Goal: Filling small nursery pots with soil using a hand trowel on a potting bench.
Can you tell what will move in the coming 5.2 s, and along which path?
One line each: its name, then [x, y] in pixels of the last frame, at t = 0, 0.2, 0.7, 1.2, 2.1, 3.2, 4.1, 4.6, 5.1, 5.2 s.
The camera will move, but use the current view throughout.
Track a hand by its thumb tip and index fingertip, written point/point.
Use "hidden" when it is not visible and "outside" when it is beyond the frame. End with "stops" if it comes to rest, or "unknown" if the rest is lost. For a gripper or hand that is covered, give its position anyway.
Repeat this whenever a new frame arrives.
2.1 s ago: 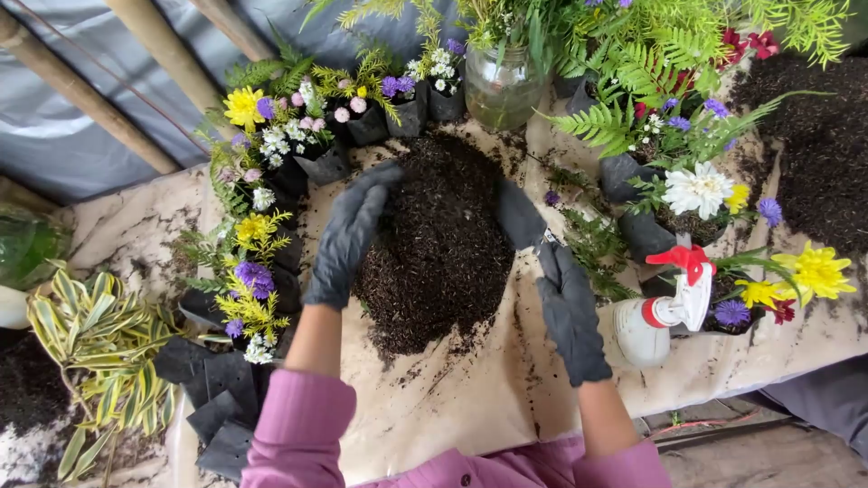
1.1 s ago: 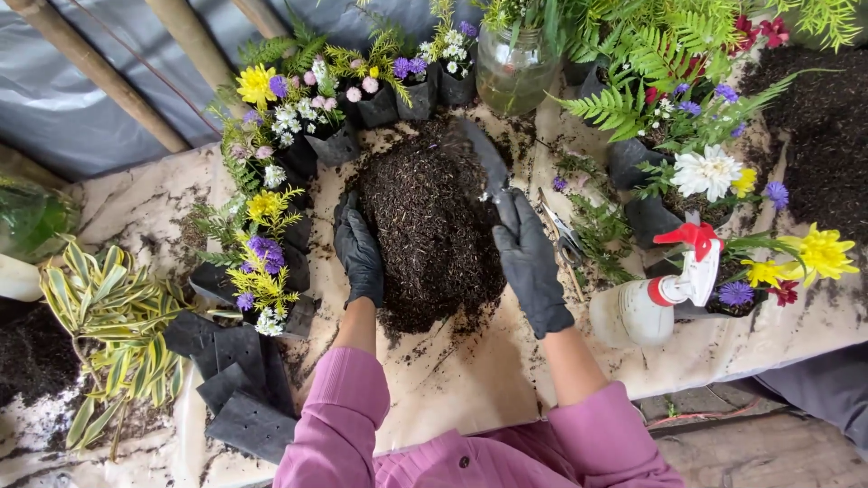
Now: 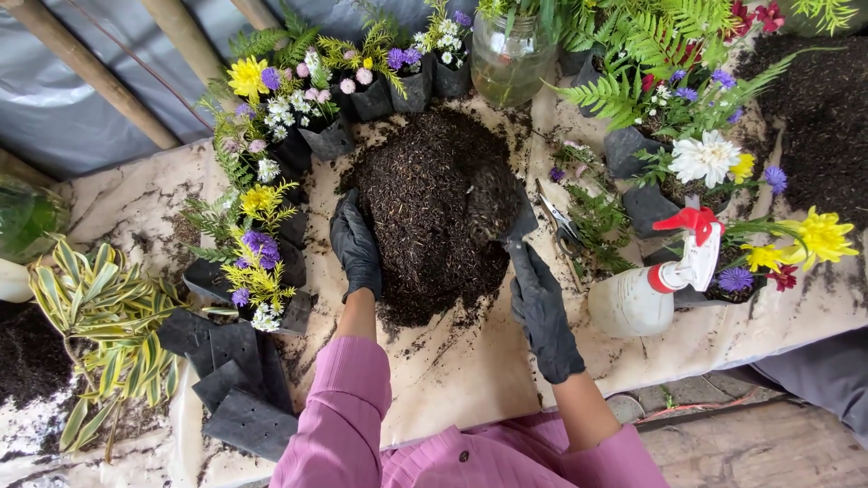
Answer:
black hand trowel: [514, 220] [496, 188] [461, 174] [525, 156] [494, 165] [514, 148] [470, 149] [512, 159] [518, 231] [519, 232]
left hand: [345, 198]/[346, 189] [344, 198]/[346, 188] [345, 203]/[349, 188] [350, 204]/[344, 191] [347, 203]/[350, 190] [349, 202]/[349, 191] [336, 208]/[338, 192] [329, 223]/[335, 201] [346, 207]/[340, 194] [352, 203]/[340, 193]
right hand: [545, 264]/[520, 274] [511, 252]/[488, 240] [480, 235]/[490, 197] [528, 194]/[549, 173] [514, 214]/[514, 200] [522, 181]/[539, 166] [485, 190]/[488, 173] [528, 207]/[535, 175] [533, 280]/[531, 261] [538, 283]/[531, 259]

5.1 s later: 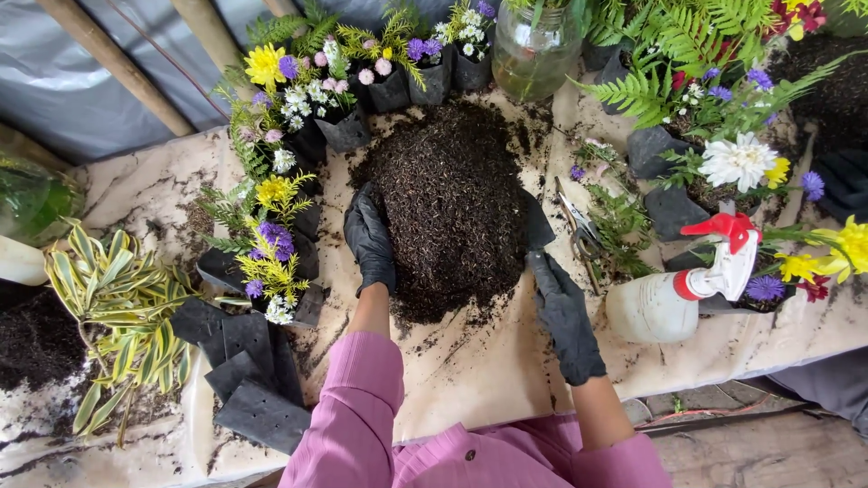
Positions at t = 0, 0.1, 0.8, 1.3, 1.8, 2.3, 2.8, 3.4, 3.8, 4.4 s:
black hand trowel: [533, 226] [534, 227] [469, 154] [533, 126] [519, 173] [479, 142] [462, 140] [507, 128] [499, 138] [456, 153]
right hand: [547, 277]/[545, 257] [553, 280]/[545, 255] [493, 226]/[498, 179] [547, 177]/[559, 149] [540, 205]/[548, 224] [502, 201]/[505, 184] [501, 204]/[507, 166] [524, 161]/[527, 145] [542, 181]/[530, 168] [513, 204]/[522, 174]

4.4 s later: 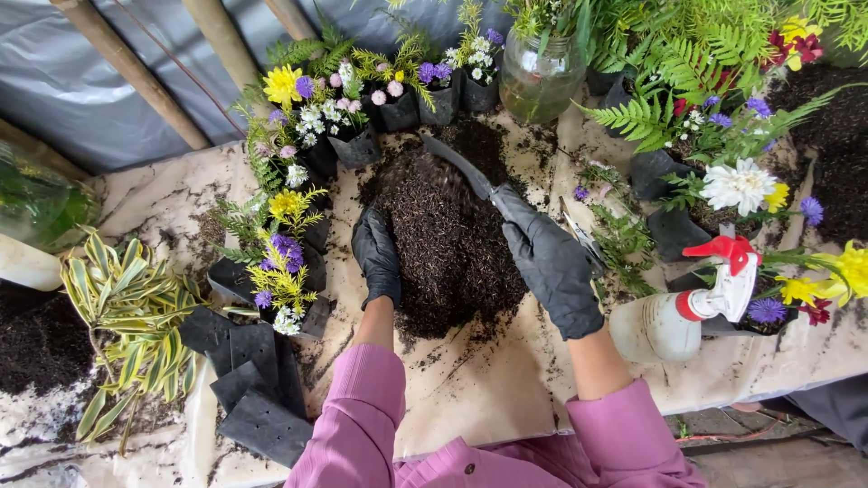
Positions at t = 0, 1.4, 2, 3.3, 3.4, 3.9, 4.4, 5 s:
black hand trowel: [468, 172] [529, 235] [484, 188] [506, 189] [500, 186] [478, 183] [441, 346] [444, 312]
right hand: [522, 222]/[531, 193] [528, 287]/[517, 262] [500, 244]/[514, 211] [521, 228]/[503, 221] [508, 218]/[499, 217] [504, 235]/[507, 204] [494, 367]/[479, 348] [490, 309]/[502, 291]

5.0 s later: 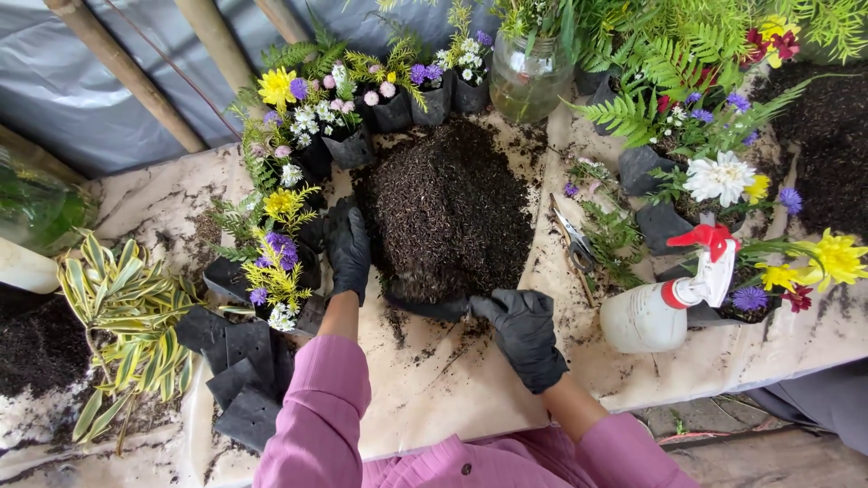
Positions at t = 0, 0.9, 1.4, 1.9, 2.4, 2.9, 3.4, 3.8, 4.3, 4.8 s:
black hand trowel: [437, 308] [507, 198] [511, 338] [522, 265] [501, 202] [534, 214] [552, 251] [529, 211] [503, 175] [462, 172]
left hand: [359, 202]/[344, 194] [369, 211]/[370, 198] [368, 215]/[372, 197] [357, 226]/[357, 202] [374, 204]/[367, 194] [368, 215]/[363, 199] [368, 216]/[365, 200] [356, 221]/[354, 203] [367, 217]/[358, 200] [361, 216]/[358, 198]
right hand: [481, 303]/[493, 286] [534, 257]/[515, 260] [510, 382]/[487, 375] [532, 298]/[511, 294] [515, 234]/[498, 249] [544, 272]/[529, 270] [555, 281]/[536, 282] [534, 236]/[525, 241] [522, 214]/[498, 221] [487, 228]/[492, 215]

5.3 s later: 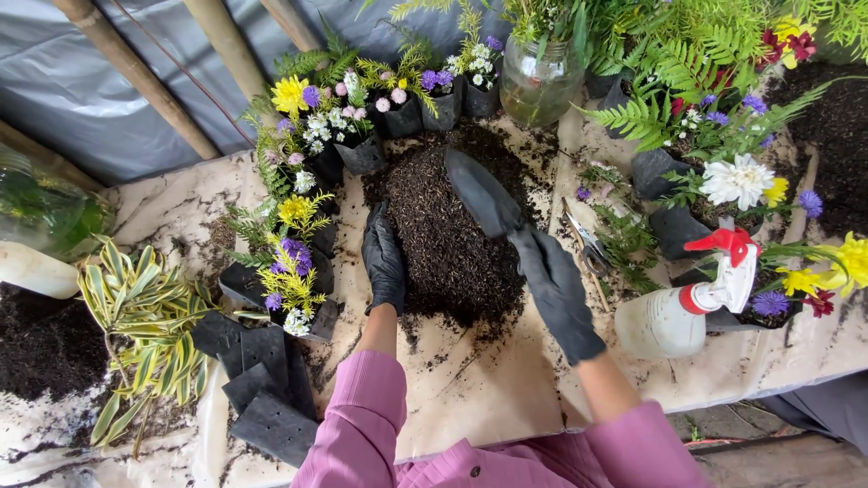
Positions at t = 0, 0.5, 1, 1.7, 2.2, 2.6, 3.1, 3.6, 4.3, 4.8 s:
black hand trowel: [486, 198] [483, 346] [482, 285] [476, 183] [574, 241] [545, 235] [523, 184] [481, 177] [559, 202] [562, 206]
left hand: [364, 222]/[364, 205] [378, 220]/[379, 202] [380, 221]/[380, 204] [376, 221]/[377, 203] [383, 217]/[374, 201] [374, 216]/[373, 202] [385, 215]/[380, 200] [382, 218]/[374, 202] [370, 169]/[366, 181] [399, 186]/[390, 167]
right hand: [520, 251]/[517, 239] [533, 341]/[525, 332] [526, 269]/[535, 262] [514, 231]/[509, 225] [585, 279]/[557, 281] [548, 269]/[520, 265] [537, 221]/[505, 220] [507, 222]/[503, 218] [594, 244]/[565, 259] [585, 251]/[563, 251]

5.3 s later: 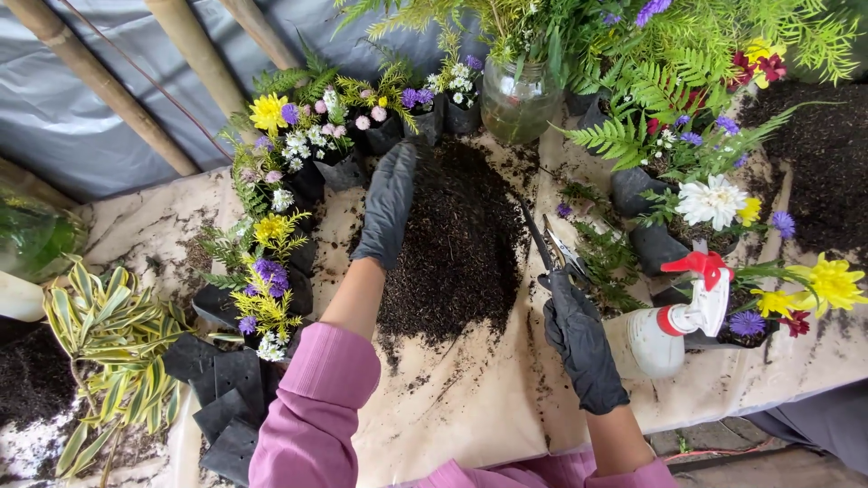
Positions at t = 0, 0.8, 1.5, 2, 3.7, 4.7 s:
black hand trowel: [538, 241] [546, 257] [525, 260] [494, 207] [510, 232] [510, 244]
left hand: [401, 165]/[401, 144] [343, 232]/[331, 217] [370, 222]/[349, 205] [370, 185]/[375, 164] [384, 166]/[374, 171] [422, 172]/[426, 161]
right hand: [554, 281]/[544, 293] [568, 292]/[539, 301] [529, 294]/[500, 288] [507, 242]/[483, 247] [535, 287]/[511, 268] [543, 279]/[520, 276]

